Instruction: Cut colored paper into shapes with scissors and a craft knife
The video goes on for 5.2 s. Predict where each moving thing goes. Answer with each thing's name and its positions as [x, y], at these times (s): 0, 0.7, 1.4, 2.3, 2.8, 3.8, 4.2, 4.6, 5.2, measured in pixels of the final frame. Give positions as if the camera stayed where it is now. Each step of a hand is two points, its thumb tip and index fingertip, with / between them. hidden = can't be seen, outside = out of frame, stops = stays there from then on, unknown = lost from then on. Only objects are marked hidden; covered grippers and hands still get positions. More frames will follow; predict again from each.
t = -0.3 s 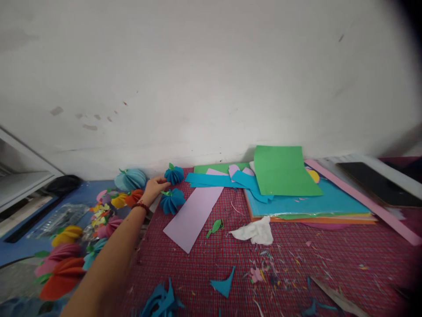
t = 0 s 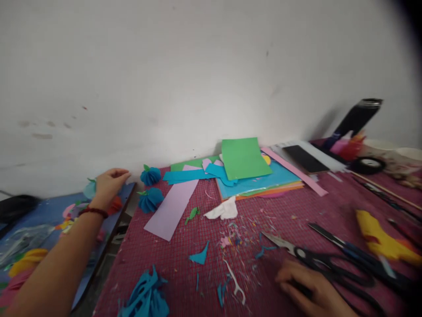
white tissue: [224, 210] [224, 210] [224, 210] [284, 231] [353, 214] outside [320, 295] outside outside
black-handled scissors: [316, 262] [316, 262] [316, 262] [316, 262] [316, 262] [316, 262] [316, 262] [318, 270] outside
left hand: [133, 174]/[131, 174] [192, 286]/[197, 275] [203, 281]/[200, 270] [326, 257]/[312, 250] outside outside outside outside outside

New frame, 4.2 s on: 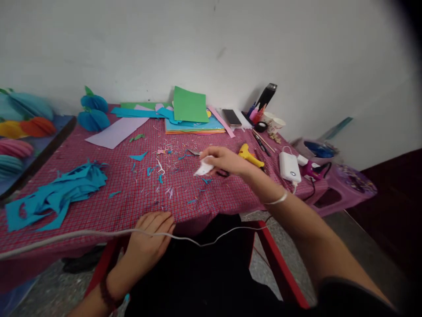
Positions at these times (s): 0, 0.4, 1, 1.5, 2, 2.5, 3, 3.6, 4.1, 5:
white tissue: [204, 167] [222, 187] [227, 193] [187, 206] [172, 164] [183, 169] [154, 215] [167, 165] [160, 159] [164, 169]
black-handled scissors: [220, 169] [208, 159] [189, 152] stops
small paper scraps: [168, 172] [168, 172] [168, 172] [168, 172] [164, 170] [165, 170] [163, 167] [158, 166] [161, 161] [168, 157]
left hand: [172, 226]/[179, 218] [231, 221]/[237, 207] [233, 220]/[237, 204] [232, 229]/[235, 212] [231, 230]/[235, 213] [225, 223]/[221, 199] [223, 222]/[222, 203] [227, 219]/[227, 199] [165, 249]/[172, 215] [166, 232]/[174, 214]
right hand: [200, 163]/[199, 162] [211, 178]/[213, 179] [216, 183]/[218, 187] [199, 196]/[194, 203] [185, 179]/[182, 183] [190, 177]/[181, 179] [172, 199]/[163, 205] [169, 167]/[161, 168] [162, 173]/[157, 173] [172, 173]/[165, 174]

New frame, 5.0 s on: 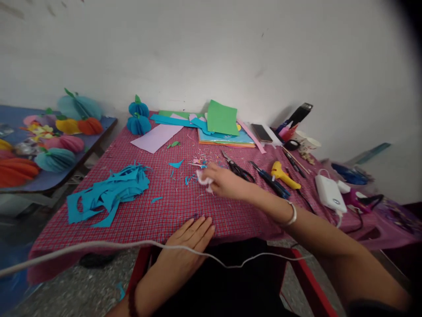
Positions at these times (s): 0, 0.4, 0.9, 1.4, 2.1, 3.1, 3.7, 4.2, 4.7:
white tissue: [204, 179] [217, 185] [219, 199] [221, 197] [183, 183] [204, 155] [257, 185] [287, 188] [302, 177]
black-handled scissors: [236, 168] [236, 168] [236, 168] [236, 168] [236, 168] [236, 168] [248, 165] [279, 161] [298, 154]
small paper scraps: [198, 166] [204, 166] [204, 166] [204, 166] [204, 166] [198, 165] [214, 160] stops
left hand: [206, 247]/[215, 229] [204, 247]/[214, 228] [234, 243]/[244, 226] [236, 248]/[244, 227] [237, 254]/[244, 227] [205, 244]/[212, 212] [219, 192]/[226, 185] [253, 166]/[250, 164] [242, 208]/[244, 213]
right hand: [211, 184]/[204, 184] [225, 188]/[217, 190] [227, 192]/[220, 193] [230, 195]/[223, 198] [190, 186]/[182, 187] [211, 158]/[203, 157] [245, 177]/[249, 176] [275, 178]/[267, 176] [296, 164]/[301, 165]

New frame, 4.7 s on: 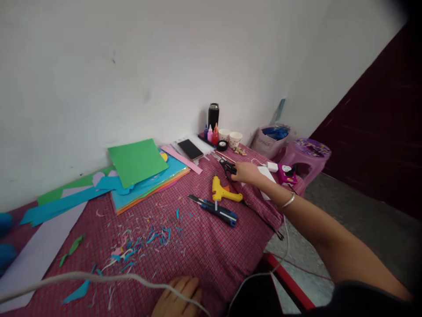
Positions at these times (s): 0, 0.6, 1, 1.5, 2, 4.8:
white tissue: [242, 183] [232, 180] [226, 179] [217, 176] [187, 176] hidden
blue and black craft knife: [215, 210] [208, 204] [221, 202] [224, 203] stops
yellow glue gun: [224, 192] [224, 192] [226, 181] [169, 209] stops
left hand: [192, 299]/[200, 293] [231, 275]/[231, 247] [233, 279]/[232, 245] [267, 278]/[262, 242] [263, 273]/[260, 241] unknown
right hand: [231, 175]/[236, 171] [210, 210]/[213, 202] [221, 205]/[224, 199] [218, 174]/[213, 169] [189, 181]/[184, 182] [137, 215]/[131, 220]

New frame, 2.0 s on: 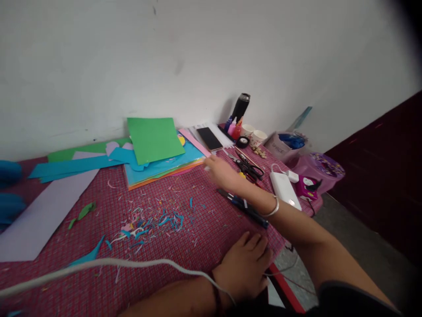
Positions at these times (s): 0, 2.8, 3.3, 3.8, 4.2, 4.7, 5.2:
white tissue: [207, 167] hidden [156, 182] [188, 176] [132, 231] [159, 210] [236, 225]
small paper scraps: [152, 225] [152, 225] [152, 225] [152, 225] [134, 244] [142, 236] [142, 236]
right hand: [209, 173]/[202, 173] [149, 196]/[142, 199] [159, 183]/[154, 188] [189, 176]/[182, 174] [137, 218]/[132, 221] [163, 200]/[157, 202] [231, 214]/[226, 217]

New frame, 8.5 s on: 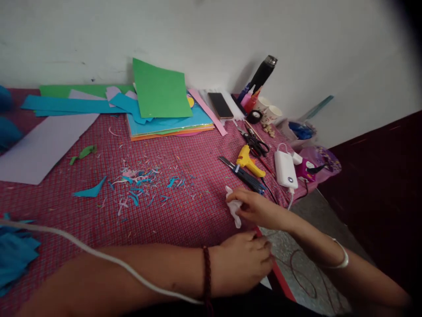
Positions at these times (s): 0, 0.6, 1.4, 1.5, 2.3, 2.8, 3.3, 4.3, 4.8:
white tissue: [233, 206] [198, 172] [186, 208] [177, 198] [165, 219] [160, 209] [130, 233] [135, 165] [231, 175]
left hand: [267, 270]/[273, 258] [227, 273]/[239, 240] [222, 273]/[236, 241] [222, 273]/[237, 242] [219, 282]/[232, 258] [210, 290]/[224, 265] [207, 286]/[218, 265] [211, 275]/[219, 261] [234, 270]/[241, 238]
right hand: [241, 209]/[228, 204] [204, 174]/[194, 175] [195, 205]/[186, 213] [187, 197]/[179, 203] [180, 220]/[169, 232] [173, 208]/[162, 219] [148, 230]/[134, 245] [140, 167]/[137, 160] [236, 178]/[227, 174]

